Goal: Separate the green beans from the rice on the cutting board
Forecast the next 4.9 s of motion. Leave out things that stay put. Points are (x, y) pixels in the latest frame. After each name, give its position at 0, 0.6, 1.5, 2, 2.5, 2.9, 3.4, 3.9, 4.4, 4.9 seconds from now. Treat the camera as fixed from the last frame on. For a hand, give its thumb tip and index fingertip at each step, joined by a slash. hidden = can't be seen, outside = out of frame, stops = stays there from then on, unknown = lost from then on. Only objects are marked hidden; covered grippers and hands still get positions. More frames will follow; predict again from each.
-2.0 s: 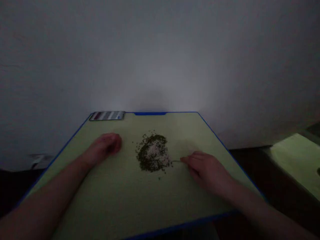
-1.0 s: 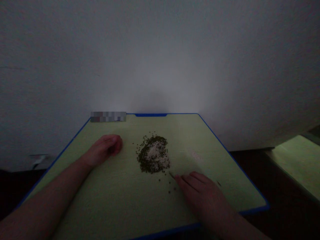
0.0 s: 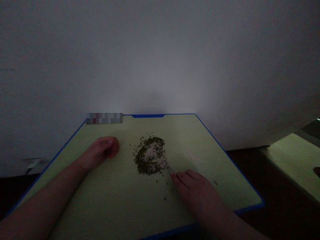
small thin metal blade: (170, 171) (179, 161) (178, 153) (180, 153) (175, 155) (175, 159) (175, 163) (176, 159) (174, 157) (176, 151)
right hand: (183, 186)/(171, 176) (189, 176)/(178, 166) (189, 162)/(178, 154) (189, 161)/(178, 153) (186, 164)/(175, 156) (186, 167)/(175, 160) (187, 172)/(176, 164) (185, 169)/(175, 162) (183, 168)/(174, 161) (184, 160)/(175, 154)

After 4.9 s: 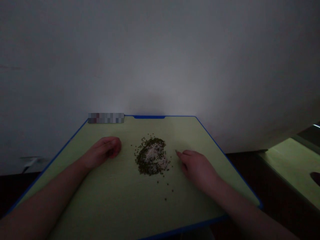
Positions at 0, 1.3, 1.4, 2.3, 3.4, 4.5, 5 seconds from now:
small thin metal blade: (177, 152) (189, 156) (186, 153) (175, 161) (180, 164) (172, 169) (176, 167)
right hand: (184, 161)/(175, 155) (199, 153)/(192, 154) (195, 150)/(188, 151) (184, 156)/(179, 159) (190, 161)/(184, 164) (185, 171)/(174, 169) (189, 174)/(178, 168)

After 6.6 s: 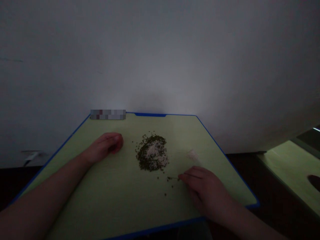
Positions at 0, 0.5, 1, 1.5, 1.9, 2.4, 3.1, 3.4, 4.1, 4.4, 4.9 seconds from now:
small thin metal blade: (174, 178) (172, 171) (174, 167) (174, 164) (173, 170) (170, 180) (169, 183) (178, 166) (172, 168) (182, 153) (178, 152)
right hand: (189, 184)/(177, 180) (184, 181)/(174, 173) (184, 179)/(176, 171) (183, 176)/(175, 169) (183, 179)/(176, 173) (181, 189)/(173, 183) (180, 197)/(171, 189) (186, 180)/(178, 171) (183, 180)/(173, 171) (191, 161)/(183, 154) (184, 147)/(180, 151)

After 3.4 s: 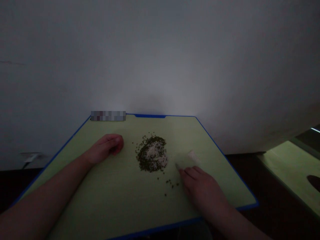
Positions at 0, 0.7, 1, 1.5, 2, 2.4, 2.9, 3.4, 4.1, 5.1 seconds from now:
small thin metal blade: (178, 167) (172, 169) (182, 154) (177, 153) (182, 167) (169, 164) (166, 164) (157, 177) (170, 174) (158, 210)
right hand: (186, 181)/(178, 172) (183, 180)/(173, 172) (191, 162)/(183, 155) (184, 148)/(180, 152) (193, 169)/(182, 164) (179, 166)/(170, 163) (177, 166)/(168, 164) (167, 172)/(157, 172) (180, 176)/(174, 170) (173, 207)/(162, 208)

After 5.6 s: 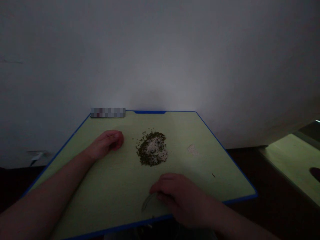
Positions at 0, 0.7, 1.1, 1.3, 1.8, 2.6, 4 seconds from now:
small thin metal blade: (147, 201) (170, 190) (178, 151) (173, 150) (176, 155) (196, 160) (172, 163)
right hand: (162, 196)/(148, 196) (183, 189)/(172, 186) (187, 155)/(180, 153) (182, 152)/(176, 151) (185, 159)/(178, 158) (207, 169)/(201, 166) (182, 176)/(174, 171)

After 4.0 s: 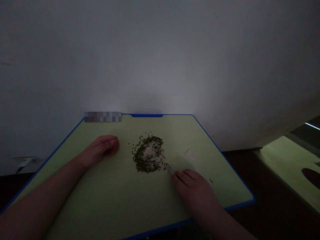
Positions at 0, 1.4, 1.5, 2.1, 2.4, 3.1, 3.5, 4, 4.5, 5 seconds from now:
small thin metal blade: (170, 169) (178, 165) (180, 166) (171, 174) (173, 167) (174, 162) (170, 168) (174, 160) (166, 164) (173, 141)
right hand: (179, 183)/(172, 177) (188, 176)/(180, 172) (189, 175)/(181, 171) (183, 183)/(173, 180) (181, 178)/(173, 174) (183, 173)/(176, 171) (178, 179)/(172, 177) (181, 170)/(177, 172) (173, 172)/(169, 174) (179, 138)/(175, 140)

